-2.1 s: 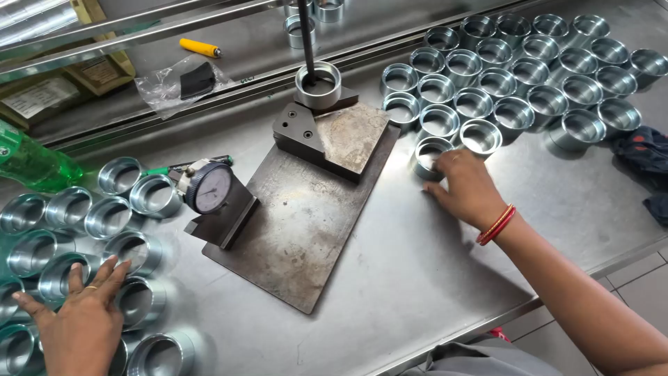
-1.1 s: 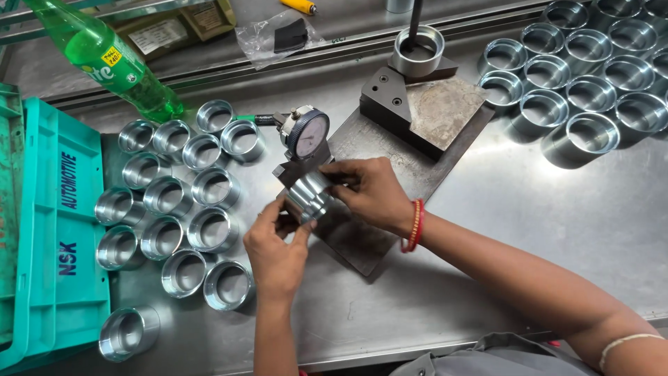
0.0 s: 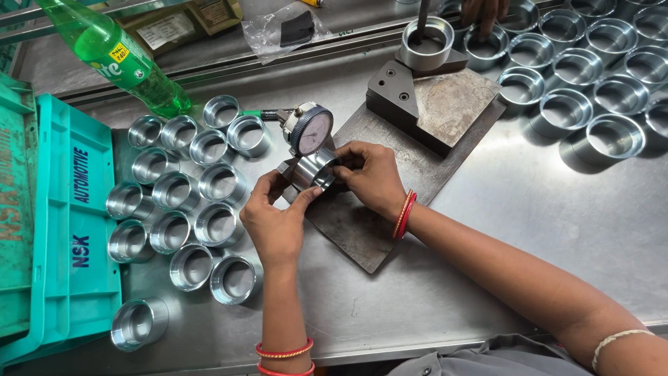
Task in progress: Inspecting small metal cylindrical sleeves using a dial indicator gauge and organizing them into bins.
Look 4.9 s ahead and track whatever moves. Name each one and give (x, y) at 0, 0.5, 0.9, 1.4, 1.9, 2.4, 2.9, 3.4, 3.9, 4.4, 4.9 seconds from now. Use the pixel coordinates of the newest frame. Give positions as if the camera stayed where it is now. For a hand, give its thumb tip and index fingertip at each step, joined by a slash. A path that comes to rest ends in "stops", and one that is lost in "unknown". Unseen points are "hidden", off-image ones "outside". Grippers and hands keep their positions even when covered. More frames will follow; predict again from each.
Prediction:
shiny metal sleeve: (313, 172) (318, 167) (319, 166) (321, 165) (323, 165) (311, 290) (256, 282) stops
shiny metal sleeve: (520, 89) (520, 89) (520, 89) (520, 89) (520, 89) (520, 89) (520, 89) (519, 135) (549, 198) (348, 231) (298, 187)
left hand: (318, 187)/(289, 172) (322, 183)/(291, 171) (325, 180)/(295, 175) (325, 177)/(295, 174) (329, 177)/(293, 178) (251, 254)/(212, 228) (219, 284)/(199, 244) (241, 256)/(219, 234) (288, 241)/(276, 223) (349, 250)/(348, 222) (297, 207)/(281, 188)
right hand: (336, 168)/(332, 158) (338, 167)/(334, 158) (338, 169)/(334, 158) (338, 168)/(334, 156) (340, 158)/(333, 147) (322, 267)/(322, 260) (352, 211)/(341, 199) (493, 141)/(518, 113) (519, 235)/(532, 211) (370, 244)/(354, 223) (326, 179)/(319, 164)

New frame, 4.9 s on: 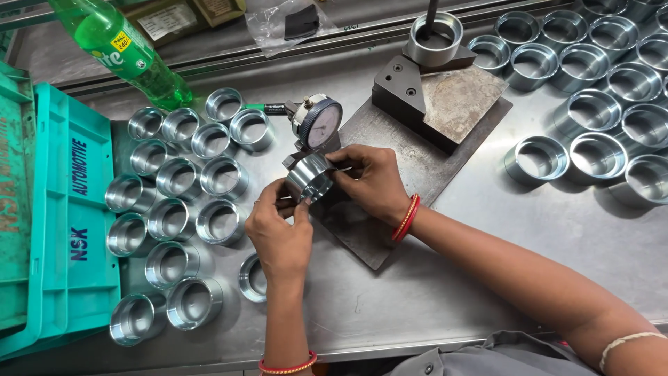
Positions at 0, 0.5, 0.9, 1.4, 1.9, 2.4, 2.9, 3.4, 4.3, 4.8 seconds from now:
shiny metal sleeve: (257, 278) (257, 278) (257, 278) (257, 278) (257, 278) (257, 278) (264, 275) (218, 222) (219, 269) (219, 269)
shiny metal sleeve: (310, 178) (317, 170) (323, 166) (324, 164) (323, 162) (328, 162) (322, 287) (260, 256) stops
shiny metal sleeve: (538, 161) (538, 161) (538, 161) (538, 161) (538, 161) (538, 161) (538, 161) (538, 161) (352, 211) (309, 181)
left hand: (305, 200)/(289, 181) (321, 191)/(281, 163) (328, 179)/(294, 160) (331, 176)/(298, 163) (332, 172)/(299, 166) (335, 172)/(290, 167) (322, 280)/(273, 227) (263, 243)/(234, 215) (348, 235)/(341, 196) (307, 204)/(286, 180)
right hand: (333, 173)/(327, 158) (337, 165)/(335, 157) (345, 158)/(340, 148) (346, 158)/(340, 149) (346, 156)/(342, 146) (348, 151)/(342, 140) (335, 271)/(343, 261) (412, 200)/(418, 182) (371, 231)/(355, 213) (334, 175)/(325, 157)

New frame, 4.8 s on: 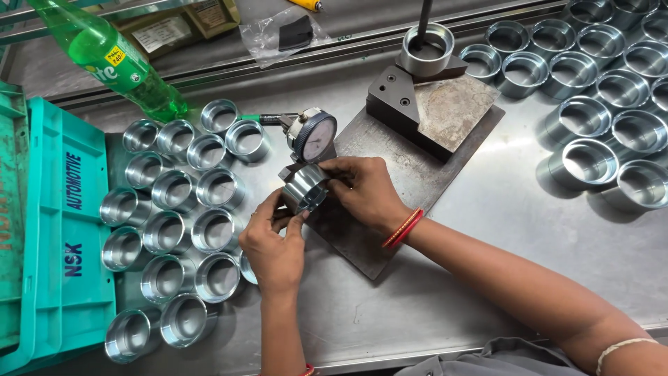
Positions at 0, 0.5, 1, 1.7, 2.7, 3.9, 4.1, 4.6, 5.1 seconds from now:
shiny metal sleeve: (250, 265) (250, 265) (250, 265) (250, 265) (261, 255) hidden hidden (249, 210) (249, 210)
shiny metal sleeve: (306, 189) (314, 181) (317, 178) (324, 173) (336, 296) (267, 276) stops
shiny metal sleeve: (586, 165) (586, 165) (586, 165) (586, 165) (586, 165) (581, 171) (586, 173) (404, 218) (318, 201)
left hand: (304, 212)/(282, 188) (316, 201)/(280, 175) (322, 192)/(286, 174) (327, 186)/(289, 179) (284, 244)/(243, 223) (291, 212)/(261, 170) (285, 198)/(258, 160) (340, 239)/(328, 205) (325, 229)/(309, 204)
right hand: (331, 183)/(321, 165) (334, 175)/(329, 161) (335, 173)/(332, 160) (338, 175)/(335, 161) (349, 270)/(338, 264) (551, 181)/(570, 160) (555, 203)/(572, 182) (418, 234)/(402, 208) (338, 190)/(325, 171)

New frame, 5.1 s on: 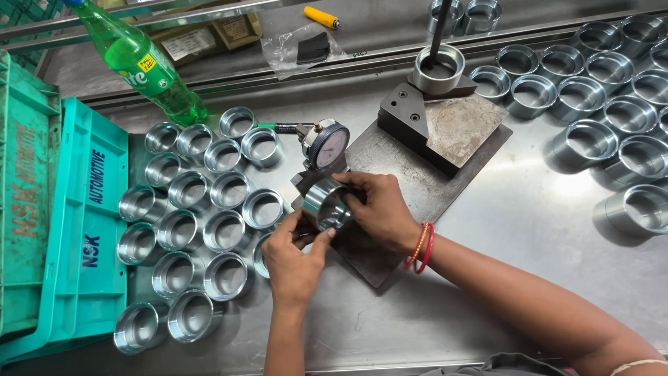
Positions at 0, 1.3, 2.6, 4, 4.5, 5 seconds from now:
shiny metal sleeve: (267, 256) (267, 256) (270, 257) (262, 220) stops
shiny metal sleeve: (328, 204) (328, 180) (318, 331) (307, 295) stops
shiny metal sleeve: (640, 212) (640, 212) (640, 212) (519, 245) (332, 223) (311, 201)
left hand: (332, 232)/(318, 207) (330, 198)/(299, 181) (298, 257)/(263, 225) (318, 242)/(312, 227) (336, 244)/(323, 219) (310, 223)/(296, 205)
right hand: (346, 196)/(334, 176) (349, 179)/(343, 167) (332, 307)/(334, 299) (498, 249)/(502, 237) (357, 212)/(343, 189) (336, 192)/(336, 187)

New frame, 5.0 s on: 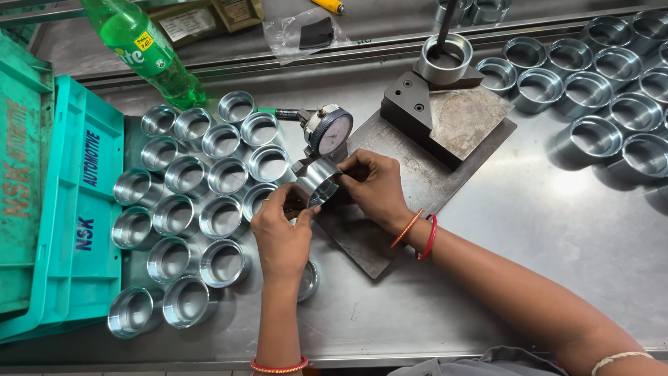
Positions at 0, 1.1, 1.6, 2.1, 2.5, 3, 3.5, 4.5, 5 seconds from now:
shiny metal sleeve: (224, 263) (224, 263) (224, 263) (224, 263) (214, 266) stops
shiny metal sleeve: (306, 280) (306, 280) (306, 280) (294, 276) (265, 284) (246, 288) (250, 292) stops
shiny metal sleeve: (317, 182) (336, 168) (340, 164) (359, 319) (306, 312) (301, 301) stops
shiny metal sleeve: (591, 141) (591, 141) (591, 141) (591, 141) (591, 141) (591, 141) (584, 147) (330, 188) (326, 181)
left hand: (313, 206)/(299, 187) (336, 189)/(301, 178) (343, 180)/(301, 180) (310, 261)/(265, 235) (255, 269)/(229, 241) (236, 276)/(213, 252) (266, 258)/(257, 251) (326, 215)/(311, 191) (323, 204)/(302, 182)
right hand: (340, 176)/(340, 171) (351, 167)/(351, 165) (355, 161)/(351, 147) (368, 296)/(357, 290) (321, 296)/(301, 272) (333, 269)/(334, 247) (552, 180)/(569, 151) (351, 182)/(342, 167) (346, 175)/(341, 167)

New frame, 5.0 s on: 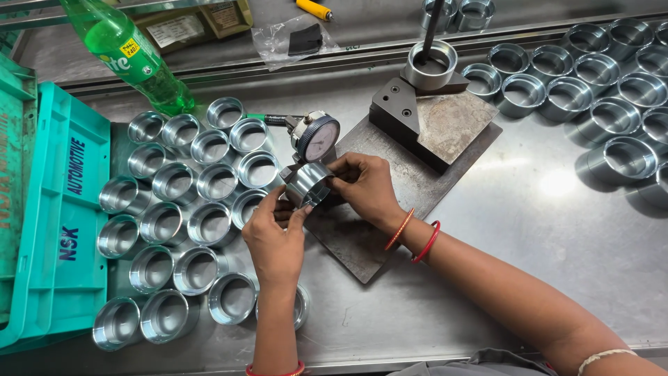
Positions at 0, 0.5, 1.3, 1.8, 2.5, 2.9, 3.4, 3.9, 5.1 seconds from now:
shiny metal sleeve: (234, 299) (234, 299) (234, 299) (234, 299) (212, 309) (200, 270) (251, 281) stops
shiny metal sleeve: (286, 306) (286, 306) (286, 306) (286, 306) (275, 274) (264, 252) stops
shiny metal sleeve: (309, 184) (320, 175) (326, 171) (334, 174) (324, 321) (313, 305) stops
shiny metal sleeve: (625, 161) (625, 161) (625, 161) (625, 161) (625, 161) (625, 161) (571, 181) (383, 215) (318, 178)
left hand: (308, 207)/(286, 185) (322, 195)/(281, 168) (330, 186)/(291, 169) (333, 200)/(275, 177) (244, 276)/(271, 228) (254, 237)/(245, 203) (273, 216)/(253, 189) (365, 250)/(355, 203) (319, 199)/(285, 171)
right hand: (331, 178)/(326, 171) (336, 176)/(335, 172) (341, 173)/(339, 168) (354, 166)/(348, 154) (339, 303)/(345, 295) (384, 238)/(383, 221) (548, 202)/(556, 193) (396, 236)/(381, 214) (338, 178)/(334, 163)

